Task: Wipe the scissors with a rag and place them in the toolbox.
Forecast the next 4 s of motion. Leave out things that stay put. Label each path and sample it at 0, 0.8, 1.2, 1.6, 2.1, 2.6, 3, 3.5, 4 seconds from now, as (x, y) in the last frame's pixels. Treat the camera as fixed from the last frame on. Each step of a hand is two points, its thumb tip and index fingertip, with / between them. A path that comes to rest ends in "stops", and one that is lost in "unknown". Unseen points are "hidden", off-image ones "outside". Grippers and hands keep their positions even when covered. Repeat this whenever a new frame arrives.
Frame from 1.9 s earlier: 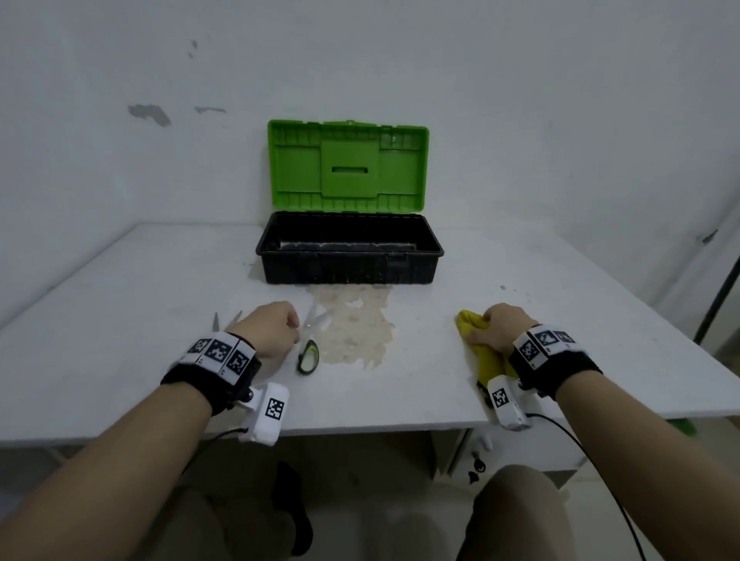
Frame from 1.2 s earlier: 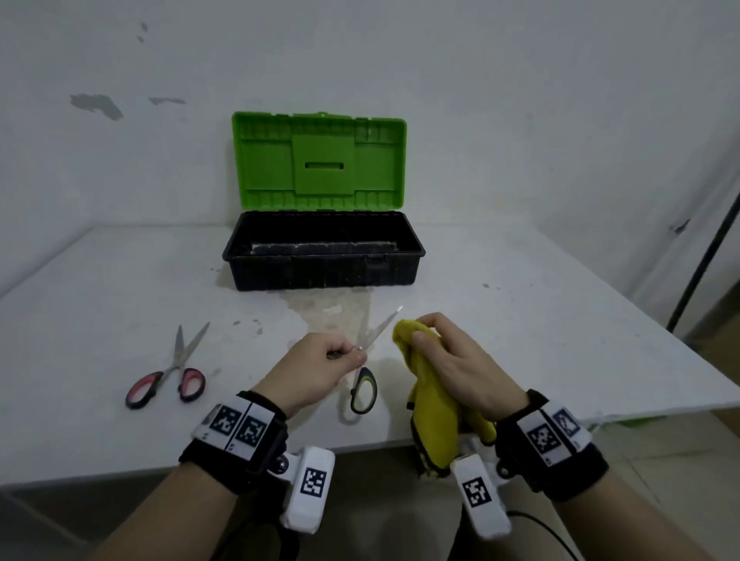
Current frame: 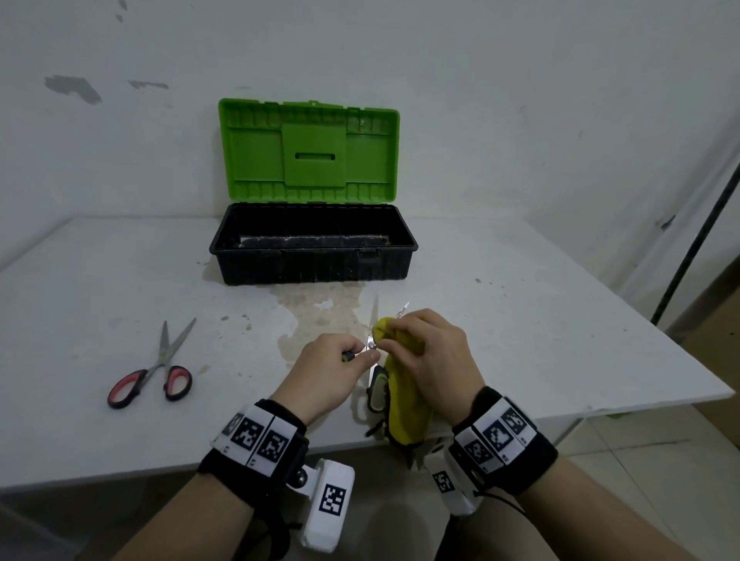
green-and-black handled scissors: (371, 346) (373, 345) (369, 348) (372, 350) (371, 347) (366, 345) (353, 348) (354, 338) (358, 342)
yellow rag: (404, 387) (411, 389) (424, 364) (401, 400) (406, 395) (422, 370) (405, 397) (397, 384) (416, 347)
left hand: (377, 346)/(367, 367) (376, 346)/(366, 363) (372, 350)/(365, 365) (377, 350)/(368, 366) (375, 346)/(367, 361) (369, 345)/(362, 362) (353, 347)/(348, 356) (362, 334)/(349, 339) (362, 346)/(352, 351)
right hand: (382, 341)/(386, 325) (397, 333)/(392, 332) (419, 305)/(415, 309) (383, 338)/(381, 339) (389, 334)/(387, 335) (414, 308)/(411, 311) (379, 348)/(378, 345) (369, 325)/(374, 328) (406, 287)/(405, 292)

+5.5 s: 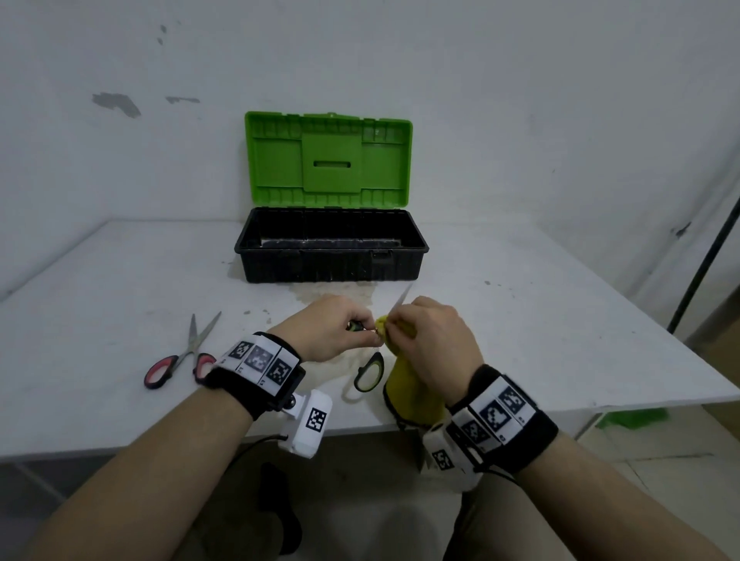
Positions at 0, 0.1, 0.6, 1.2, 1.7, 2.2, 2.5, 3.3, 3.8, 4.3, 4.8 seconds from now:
green-and-black handled scissors: (377, 337) (379, 332) (377, 319) (369, 343) (374, 340) (384, 327) (386, 324) (372, 308) (367, 311) (365, 327) (354, 327)
yellow rag: (408, 382) (411, 368) (429, 371) (394, 393) (395, 391) (403, 396) (403, 387) (423, 377) stops
left hand: (384, 341)/(374, 345) (384, 337)/(371, 341) (360, 330)/(366, 325) (367, 310)/(361, 327) (369, 315)/(363, 331) (358, 308)/(356, 322) (360, 307)/(360, 321) (353, 333)/(353, 319) (360, 313)/(378, 313) (364, 330)/(367, 323) (361, 327)/(356, 326)
right hand: (386, 322)/(391, 328) (394, 306)/(398, 313) (417, 309)/(416, 310) (376, 328)/(379, 335) (383, 328)/(388, 339) (385, 333)/(390, 342) (388, 324)/(393, 333) (413, 313)/(413, 319) stops

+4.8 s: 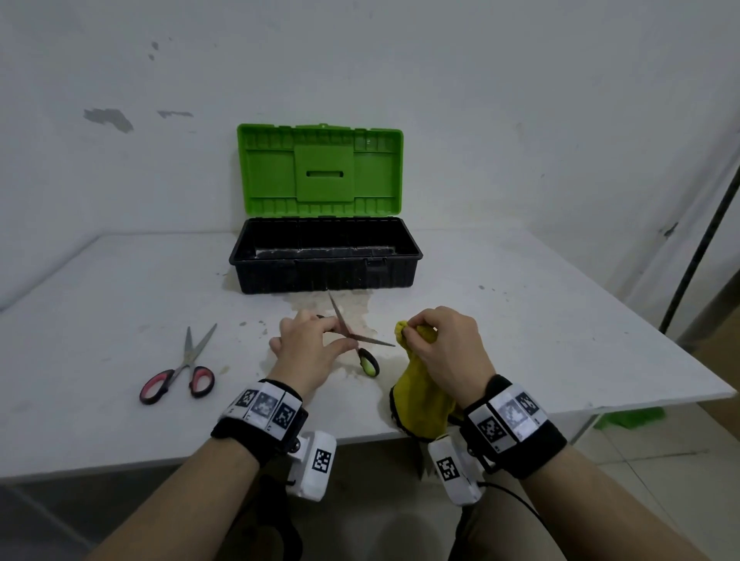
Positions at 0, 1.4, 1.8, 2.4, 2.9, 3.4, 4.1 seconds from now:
green-and-black handled scissors: (350, 335) (368, 347) (378, 342) (381, 345) (377, 342) (371, 346) (355, 336)
yellow rag: (417, 389) (400, 386) (403, 394) (405, 394) (413, 378) (440, 352) (409, 352)
left hand: (357, 335)/(352, 335) (367, 342)/(363, 346) (373, 341)/(374, 345) (375, 343)/(376, 349) (373, 342)/(374, 349) (367, 346)/(367, 353) (351, 342)/(349, 342)
right hand: (407, 324)/(408, 329) (386, 330)/(386, 326) (382, 332)/(380, 329) (386, 331)/(385, 330) (399, 320)/(397, 320) (442, 294)/(440, 298) (413, 309)/(413, 295)

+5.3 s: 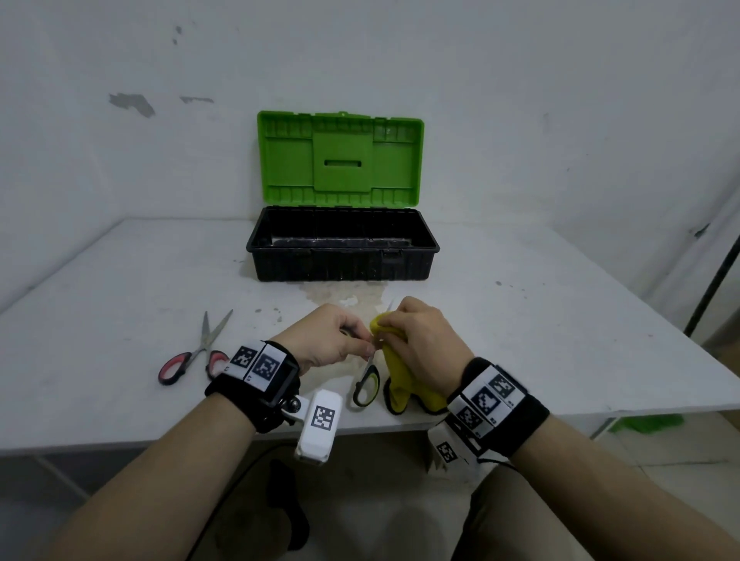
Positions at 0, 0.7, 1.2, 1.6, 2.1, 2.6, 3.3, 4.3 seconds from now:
green-and-black handled scissors: (373, 350) (380, 343) (379, 351) (380, 344) (377, 331) (375, 329) (382, 345) (377, 334)
yellow rag: (402, 372) (410, 351) (408, 362) (405, 370) (422, 345) (415, 385) (405, 389) (403, 392)
left hand: (372, 351)/(372, 351) (379, 343)/(376, 343) (383, 342)/(380, 341) (378, 338)/(377, 338) (373, 330)/(372, 331) (360, 316)/(371, 326) (370, 313)/(384, 316) (358, 298)/(358, 323)
right hand: (381, 328)/(375, 325) (403, 298)/(401, 297) (394, 313)/(392, 314) (385, 325)/(381, 324) (417, 299)/(415, 299) (398, 326)/(400, 326) (380, 330)/(382, 330) (385, 346)/(382, 342)

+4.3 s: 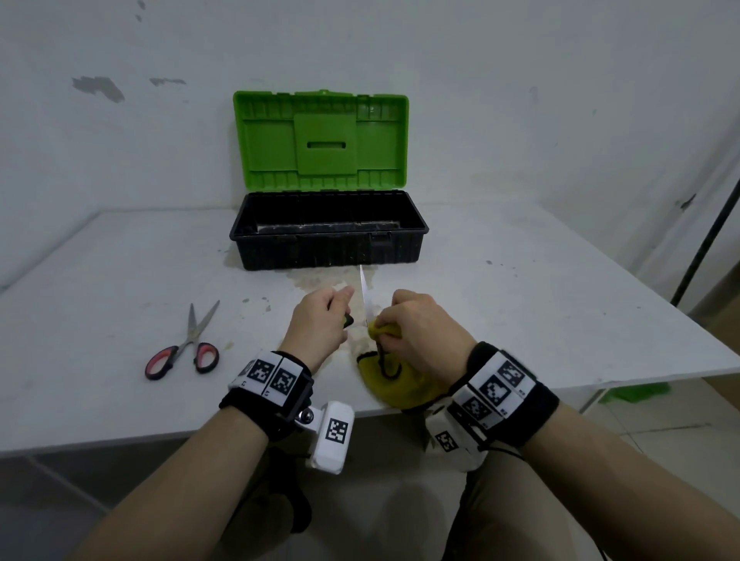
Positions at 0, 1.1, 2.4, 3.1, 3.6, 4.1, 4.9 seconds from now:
green-and-black handled scissors: (368, 318) (379, 289) (392, 268) (366, 222) (318, 215) hidden hidden
yellow rag: (395, 375) (440, 334) (473, 316) (473, 316) (473, 316) (473, 316) (435, 335)
left hand: (346, 282)/(347, 308) (347, 263)/(355, 289) (378, 297)/(379, 292) (314, 218)/(302, 206) (244, 211)/(249, 219) (239, 215)/(244, 214) (206, 317)/(194, 308)
right hand: (375, 330)/(372, 326) (444, 287)/(448, 284) (400, 278)/(396, 288) (367, 242)/(384, 260) (311, 220)/(331, 217) (315, 226)/(318, 230) (436, 308)/(460, 296)

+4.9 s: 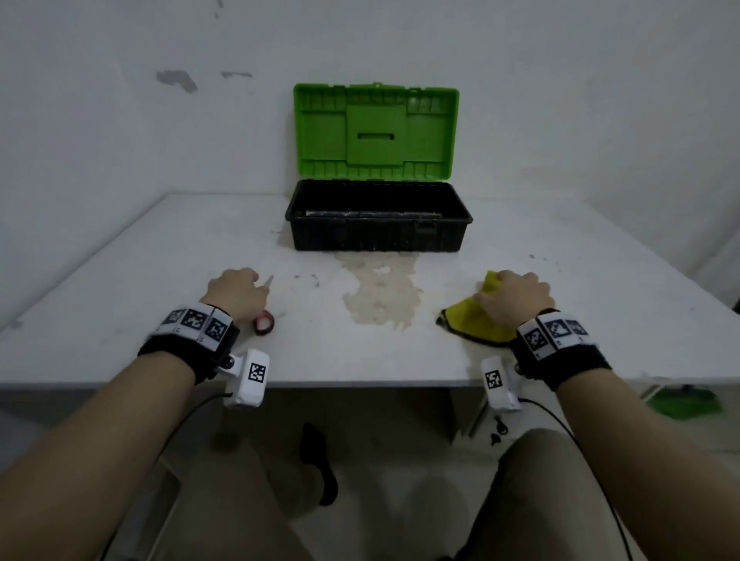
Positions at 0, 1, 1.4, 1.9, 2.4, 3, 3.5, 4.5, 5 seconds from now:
red-and-black handled scissors: (257, 308) (376, 259) (411, 282) (428, 292) (433, 294) (443, 291) (446, 292) (446, 290) (442, 295)
yellow rag: (478, 316) (483, 289) (472, 284) (476, 314) (469, 311) (473, 310) (474, 312) (478, 310) (478, 318)
left hand: (263, 287)/(251, 279) (374, 272)/(373, 287) (418, 296)/(399, 305) (436, 304)/(418, 315) (437, 299)/(422, 311) (447, 298)/(429, 312) (452, 299)/(435, 313) (450, 300)/(434, 309) (447, 305)/(430, 314)
right hand: (478, 293)/(502, 284) (484, 246)/(479, 250) (482, 253)/(469, 254) (465, 273)/(470, 275) (450, 285)/(447, 268) (456, 277)/(458, 266) (456, 293)/(452, 280) (466, 278)/(459, 275) (453, 290)/(446, 285)

